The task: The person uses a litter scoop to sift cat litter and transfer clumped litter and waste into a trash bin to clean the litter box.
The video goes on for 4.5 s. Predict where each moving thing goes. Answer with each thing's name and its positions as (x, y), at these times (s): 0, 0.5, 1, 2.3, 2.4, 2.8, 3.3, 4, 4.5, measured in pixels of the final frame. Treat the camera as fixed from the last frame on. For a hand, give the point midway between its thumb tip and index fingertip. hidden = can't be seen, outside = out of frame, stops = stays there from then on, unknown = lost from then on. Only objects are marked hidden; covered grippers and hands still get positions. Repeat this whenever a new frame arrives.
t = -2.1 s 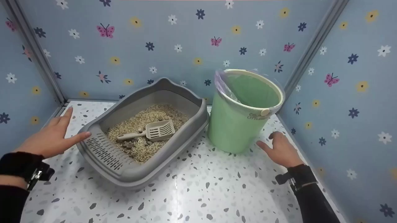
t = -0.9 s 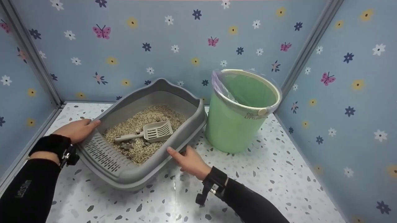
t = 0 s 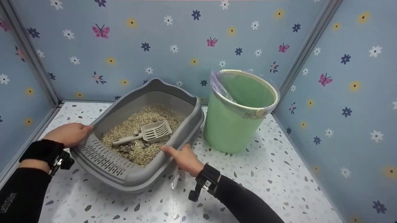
gray litter box: (140, 134) (144, 137) (148, 139) (164, 147) stops
beige slotted litter scoop: (150, 133) (150, 133) (150, 133) (150, 133) (150, 133) (150, 133) (150, 133) (160, 144) (163, 142)
left hand: (85, 127) (88, 143) (97, 139) (120, 154) (120, 153) (122, 132) stops
right hand: (164, 145) (175, 146) (177, 145) (199, 145) (199, 145) (199, 145) (202, 138) (165, 147) (142, 162)

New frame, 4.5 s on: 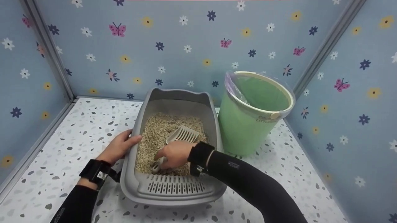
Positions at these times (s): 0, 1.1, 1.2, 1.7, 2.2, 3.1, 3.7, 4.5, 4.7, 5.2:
beige slotted litter scoop: (177, 142) (188, 133) (188, 133) (187, 139) (194, 135) (211, 156) (198, 156) (164, 155) (164, 153) (167, 152)
clumps of litter waste: (167, 167) (167, 167) (167, 167) (167, 167) (167, 167) (167, 167) (167, 167) (150, 157) stops
right hand: (153, 161) (189, 143) (191, 140) (199, 138) (204, 131) (214, 140) (203, 149) (171, 155) stops

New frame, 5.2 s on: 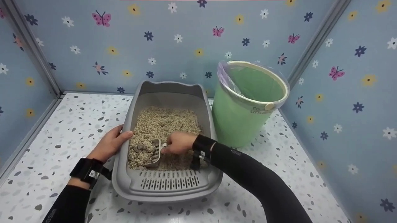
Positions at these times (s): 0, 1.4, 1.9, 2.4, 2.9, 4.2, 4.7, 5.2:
beige slotted litter scoop: (153, 151) (151, 146) (151, 143) (151, 141) (152, 139) (165, 119) (171, 119) (177, 118)
clumps of litter waste: (143, 151) (141, 146) (141, 142) (142, 140) (143, 137) (160, 115) (166, 116) (172, 114)
right hand: (163, 150) (163, 143) (161, 142) (164, 140) (165, 139) (180, 125) (185, 126) (190, 125)

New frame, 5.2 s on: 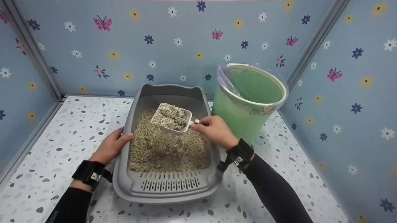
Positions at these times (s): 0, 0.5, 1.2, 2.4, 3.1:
beige slotted litter scoop: (177, 120) (186, 124) (180, 130) (185, 132) (194, 132)
clumps of litter waste: (172, 116) (180, 121) (176, 128) (181, 131) (190, 132)
right hand: (190, 127) (202, 127) (199, 132) (200, 134) (205, 133)

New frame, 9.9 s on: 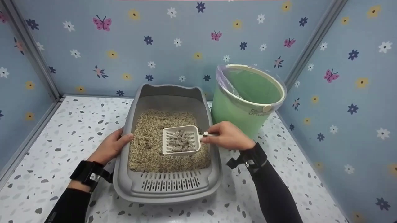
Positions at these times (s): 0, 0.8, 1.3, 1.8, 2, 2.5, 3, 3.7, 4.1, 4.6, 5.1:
beige slotted litter scoop: (187, 139) (200, 118) (222, 90) (245, 77) (249, 78) (256, 81) (256, 81) (252, 71) (216, 95) (199, 127) (202, 143)
clumps of litter waste: (181, 140) (193, 118) (215, 89) (239, 75) (244, 76) (251, 79) (251, 89) hidden hidden hidden hidden
right hand: (201, 139) (218, 122) (236, 99) (253, 88) (258, 90) (263, 91) (264, 88) (262, 82) (228, 101) (212, 122) (204, 124)

